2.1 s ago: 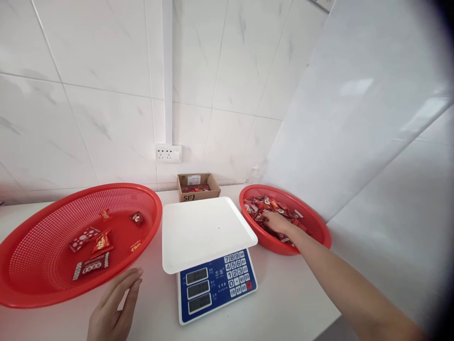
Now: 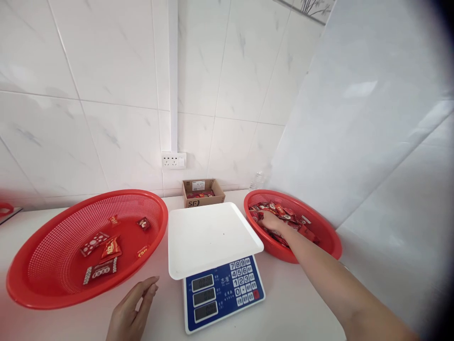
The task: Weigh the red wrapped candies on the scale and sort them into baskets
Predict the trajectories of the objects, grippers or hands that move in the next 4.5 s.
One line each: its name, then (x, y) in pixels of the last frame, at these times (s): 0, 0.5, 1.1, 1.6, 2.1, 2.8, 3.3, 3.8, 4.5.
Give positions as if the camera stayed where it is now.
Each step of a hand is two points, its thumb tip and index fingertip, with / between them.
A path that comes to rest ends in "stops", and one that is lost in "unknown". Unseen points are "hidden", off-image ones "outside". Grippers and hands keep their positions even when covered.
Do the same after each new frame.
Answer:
bunch of red wrapped candies: hidden (260, 201) (214, 231) (214, 231) (214, 231) (214, 231) (214, 231) (214, 231) (207, 231)
few red wrapped candies: hidden hidden hidden hidden hidden hidden (273, 213) (230, 214) (217, 220)
left hand: (157, 291)/(157, 282) (157, 291)/(159, 283) (152, 287)/(155, 279) (150, 284)/(146, 271) (153, 287)/(152, 278) (154, 286)/(154, 278) (156, 286)/(156, 279) stops
right hand: (255, 223)/(252, 218) (258, 206)/(256, 199) (220, 224)/(219, 210) (283, 247)/(276, 231) (282, 227)/(278, 221) (280, 220)/(277, 217) (272, 215)/(272, 211) (236, 219)/(229, 208) (213, 249)/(207, 235)

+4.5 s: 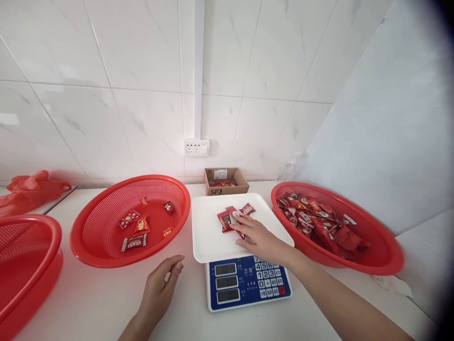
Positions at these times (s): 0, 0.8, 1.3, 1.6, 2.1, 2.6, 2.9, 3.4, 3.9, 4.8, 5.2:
few red wrapped candies: (245, 211) (256, 228) stops
handful of red and white candies: hidden hidden (311, 218) (291, 205) (261, 207) (264, 212) (263, 218) (245, 217) stops
right hand: (237, 239)/(230, 224) (296, 226)/(289, 214) (303, 218)/(304, 220) (280, 205)/(281, 207) (252, 207)/(252, 207) (259, 216)/(256, 209) (259, 219)/(256, 212) (257, 211)/(253, 203) (291, 247)/(289, 244) (282, 249)/(280, 245) (279, 246)/(276, 241)

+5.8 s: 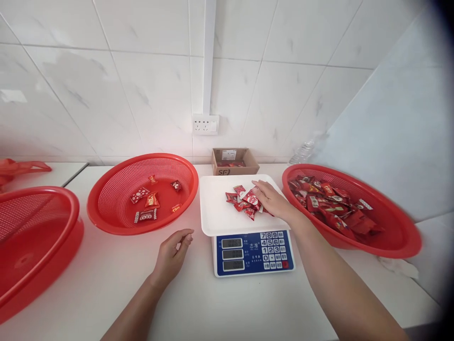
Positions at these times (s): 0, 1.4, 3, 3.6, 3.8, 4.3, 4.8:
handful of red and white candies: (250, 199) (252, 201) (252, 201) (237, 203) (237, 200) (222, 173) (161, 193)
left hand: (189, 237)/(193, 234) (173, 237)/(175, 228) (80, 230)/(118, 209) (159, 257)/(162, 228) (170, 233)/(168, 214) (167, 231)/(166, 217) (159, 231)/(159, 221)
right hand: (252, 189)/(250, 183) (316, 231)/(308, 223) (290, 232)/(284, 215) (232, 213)/(228, 198) (235, 202)/(230, 198) (215, 161)/(215, 168) (228, 192)/(229, 177)

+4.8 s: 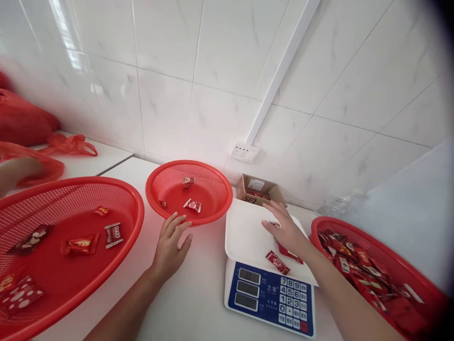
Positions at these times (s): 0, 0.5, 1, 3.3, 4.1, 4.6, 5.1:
small bunch of red candies: (283, 258) (270, 235) (264, 216) (206, 209) stops
large red snack packet: hidden hidden hidden (385, 269) (278, 230) stops
flat red packet with white label: hidden hidden hidden (393, 232) (373, 221) hidden hidden
left hand: (189, 234)/(193, 224) (190, 235)/(193, 225) (190, 237)/(194, 227) (207, 249)/(203, 246) stops
right hand: (261, 220)/(261, 206) (265, 236)/(261, 231) (259, 204)/(265, 216) (381, 233)/(374, 233) (351, 223)/(345, 222) (336, 263)/(332, 249) unknown

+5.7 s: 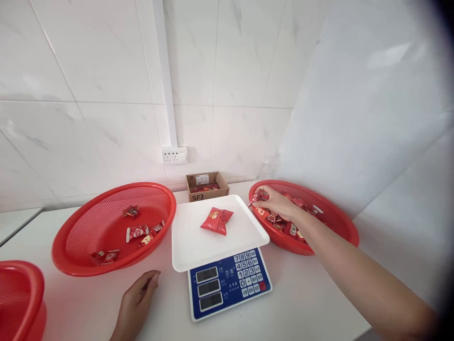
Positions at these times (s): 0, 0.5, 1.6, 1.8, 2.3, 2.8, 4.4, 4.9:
bunch of red and orange candies: (258, 198) (240, 213) (234, 227) stops
right hand: (253, 204)/(255, 195) (238, 210)/(241, 199) (239, 210)/(239, 212) (235, 207)/(234, 212) (230, 216)/(220, 212) (236, 222)/(226, 224) (264, 219)/(268, 226) unknown

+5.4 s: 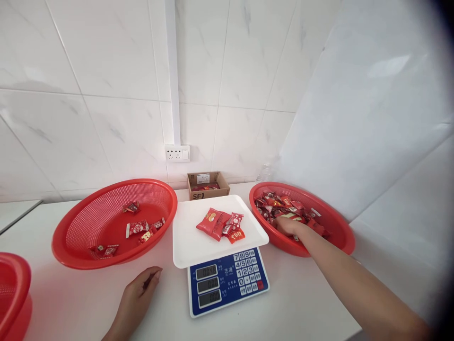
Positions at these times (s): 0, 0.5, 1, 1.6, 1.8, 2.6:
red and gold wrapped candy: hidden (261, 200) (244, 220) (265, 216) (289, 213) hidden

